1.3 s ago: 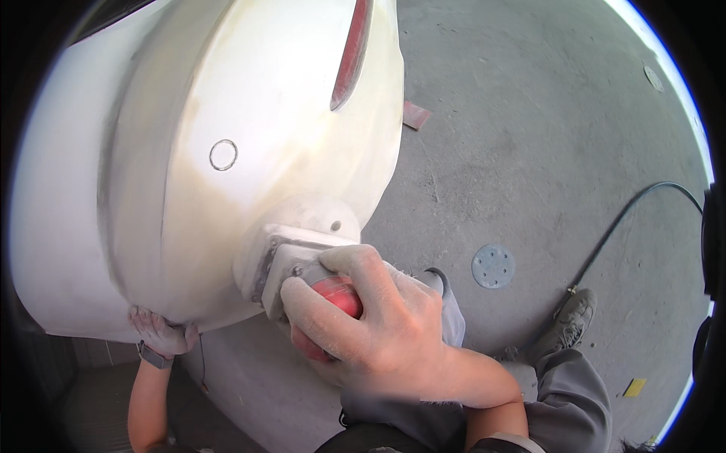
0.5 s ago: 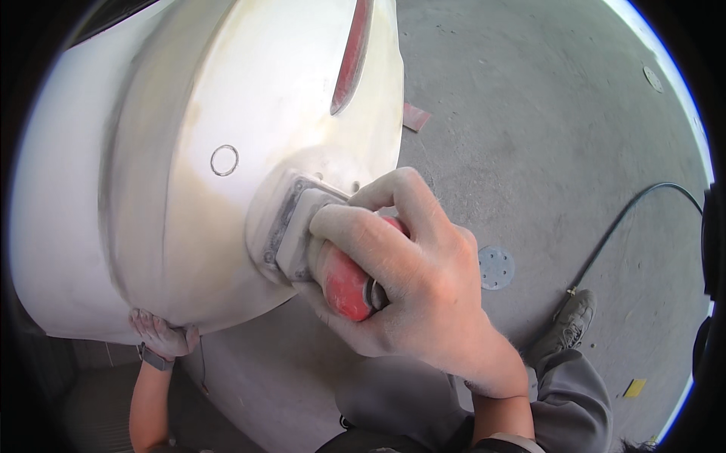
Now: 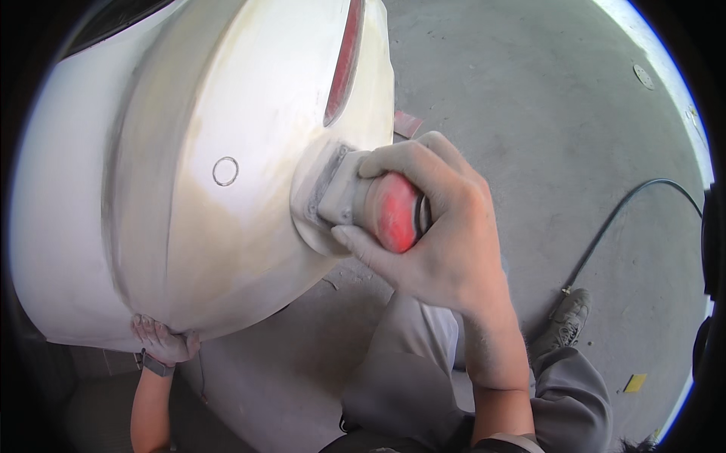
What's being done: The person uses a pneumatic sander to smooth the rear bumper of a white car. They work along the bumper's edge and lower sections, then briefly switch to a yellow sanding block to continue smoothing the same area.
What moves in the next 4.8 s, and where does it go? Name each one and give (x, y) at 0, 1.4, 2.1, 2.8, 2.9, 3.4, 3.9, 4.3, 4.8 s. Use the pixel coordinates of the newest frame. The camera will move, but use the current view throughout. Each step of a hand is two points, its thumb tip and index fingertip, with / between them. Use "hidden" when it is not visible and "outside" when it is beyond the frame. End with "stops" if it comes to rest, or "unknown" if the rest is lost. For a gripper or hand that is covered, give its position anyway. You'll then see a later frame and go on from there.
red and grey pneumatic sander: (357, 202) (287, 295) (371, 194) (315, 276) (341, 240) (317, 271) (338, 240) (270, 306) (268, 305)
right hand: (359, 239)/(367, 186) (302, 331)/(281, 306) (372, 226)/(391, 177) (317, 308)/(311, 280) (349, 268)/(359, 224) (331, 310)/(317, 272) (345, 272)/(354, 223) (288, 339)/(267, 325) (280, 334)/(262, 322)

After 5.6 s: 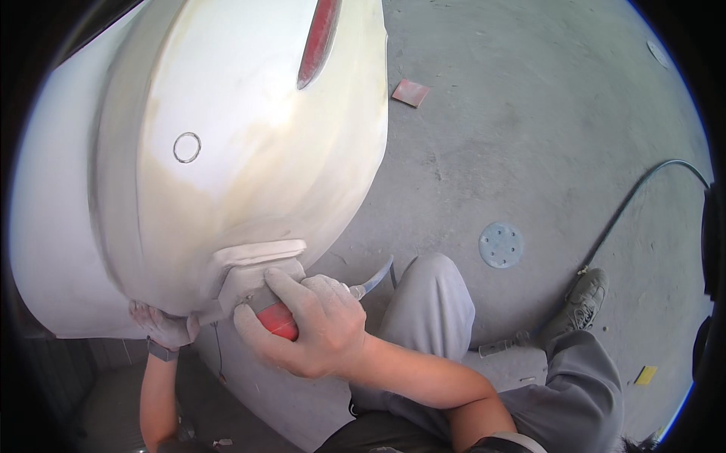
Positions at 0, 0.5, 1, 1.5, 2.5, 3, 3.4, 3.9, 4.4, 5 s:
red and grey pneumatic sander: (261, 288) (419, 74) (491, 82) (487, 72) (533, 54) (544, 48) (160, 144) (147, 110) (152, 48) (155, 62)
left hand: (190, 312)/(148, 297) (195, 304)/(152, 290) (348, 183)/(321, 98) (370, 26)/outside (377, 54)/(371, 18) (293, 186)/(235, 87) (100, 257)/(268, 206) (91, 159)/(236, 94) (95, 81)/(227, 16) (115, 97)/(218, 50)
right hand: (266, 317)/(249, 301) (409, 82)/(437, 65) (499, 67)/(500, 75) (495, 59)/(492, 68) (557, 53)/(533, 44) (556, 28)/(545, 38) (123, 207)/(117, 112) (118, 130)/(125, 84) (127, 67)/(148, 15) (126, 74)/(144, 26)

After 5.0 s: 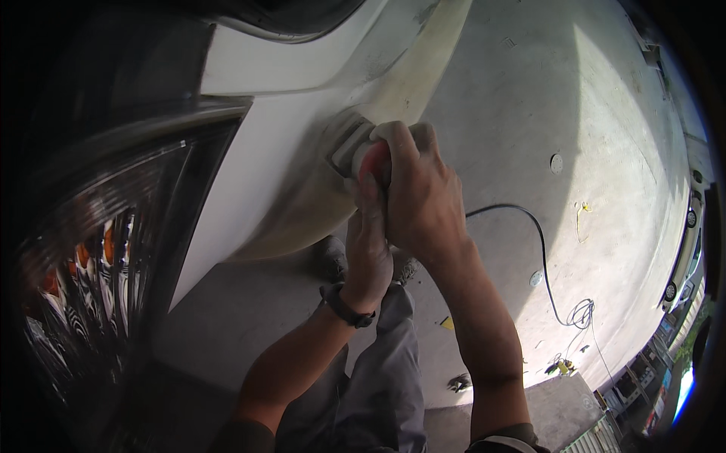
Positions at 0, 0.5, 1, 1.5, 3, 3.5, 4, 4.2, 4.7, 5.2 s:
red and grey pneumatic sander: (361, 151) (286, 250) (286, 239) (330, 190) (244, 271) (275, 250) (272, 250) (255, 264) (258, 254) (295, 248)
left hand: (368, 198)/(380, 167) (266, 316)/(275, 264) (275, 291)/(292, 250) (313, 237)/(342, 205) (232, 309)/(249, 272) (248, 289)/(276, 261) (252, 295)/(264, 264) (247, 305)/(244, 268) (227, 286)/(259, 265) (259, 286)/(289, 261)
right hand: (368, 179)/(386, 152) (274, 282)/(273, 256) (279, 269)/(282, 247) (334, 225)/(346, 209) (233, 295)/(245, 279) (268, 282)/(279, 280) (262, 293)/(273, 276) (241, 292)/(250, 280) (242, 288)/(259, 273) (275, 281)/(306, 265)

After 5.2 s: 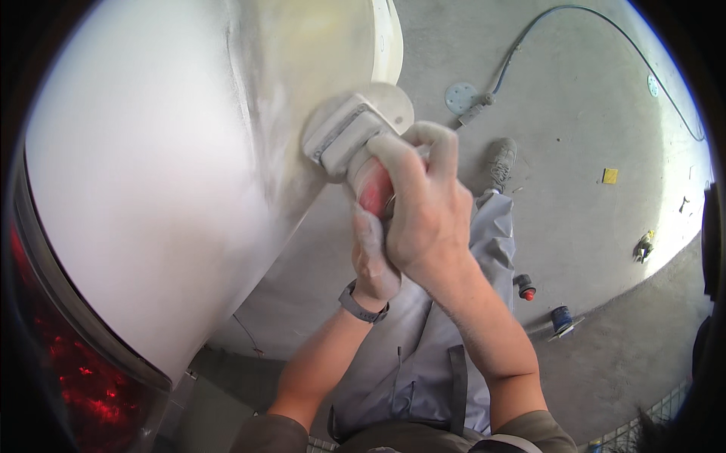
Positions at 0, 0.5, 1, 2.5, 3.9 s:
red and grey pneumatic sander: (358, 147) (307, 241) (353, 173) (344, 198) (338, 96)
left hand: (345, 224)/(377, 175) (309, 284)/(312, 241) (341, 232)/(358, 201) (346, 256)/(349, 215) (319, 151)/(368, 102)
right hand: (363, 205)/(377, 151) (304, 268)/(312, 243) (335, 211)/(380, 170) (343, 245)/(320, 214) (356, 134)/(336, 109)

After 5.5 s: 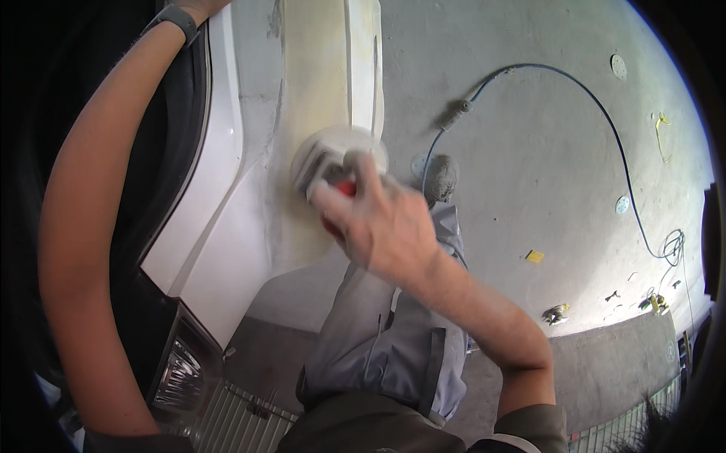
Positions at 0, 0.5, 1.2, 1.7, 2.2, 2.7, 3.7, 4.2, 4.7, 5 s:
red and grey pneumatic sander: (331, 172) (320, 262) (322, 229) (309, 152) (310, 85) (311, 143) outside (303, 124) outside (299, 2)
right hand: (338, 210)/(326, 196) (322, 283)/(307, 274) (320, 256)/(310, 245) (317, 196)/(311, 174) (324, 120)/(323, 101) (306, 184)/(305, 165) outside (301, 161)/(292, 138) outside (297, 29)/(298, 10)

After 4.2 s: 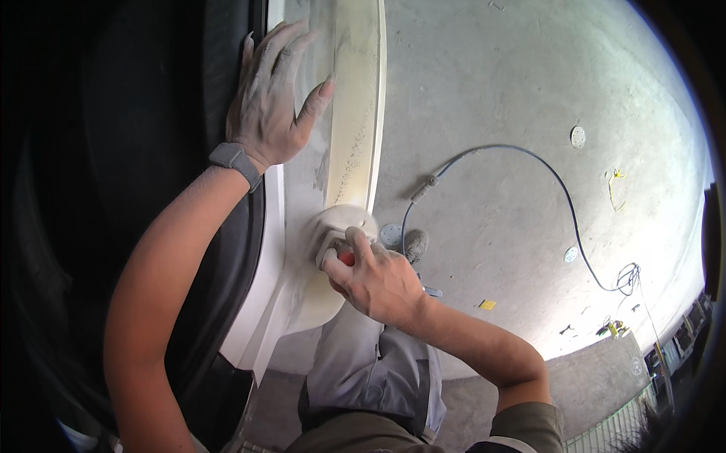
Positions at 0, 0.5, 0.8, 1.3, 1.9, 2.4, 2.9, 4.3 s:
red and grey pneumatic sander: (340, 243) (349, 104) (352, 149) (337, 91) (329, 41) (348, 46) (352, 42) (361, 193)
left hand: (334, 87)/(316, 33) (333, 95)/(310, 33) (336, 108)/(310, 41) (338, 124)/(298, 49) (335, 135)/(294, 57) (339, 143)/(303, 67) (343, 146)/(308, 73) (322, 100)/(286, 33)
right hand: (338, 270)/(334, 254) (358, 126)/(359, 86) (350, 178)/(352, 159) (348, 113)/(342, 90) (345, 56)/(338, 36) (368, 65)/(356, 38) (372, 60)/(364, 36) (367, 229)/(360, 213)

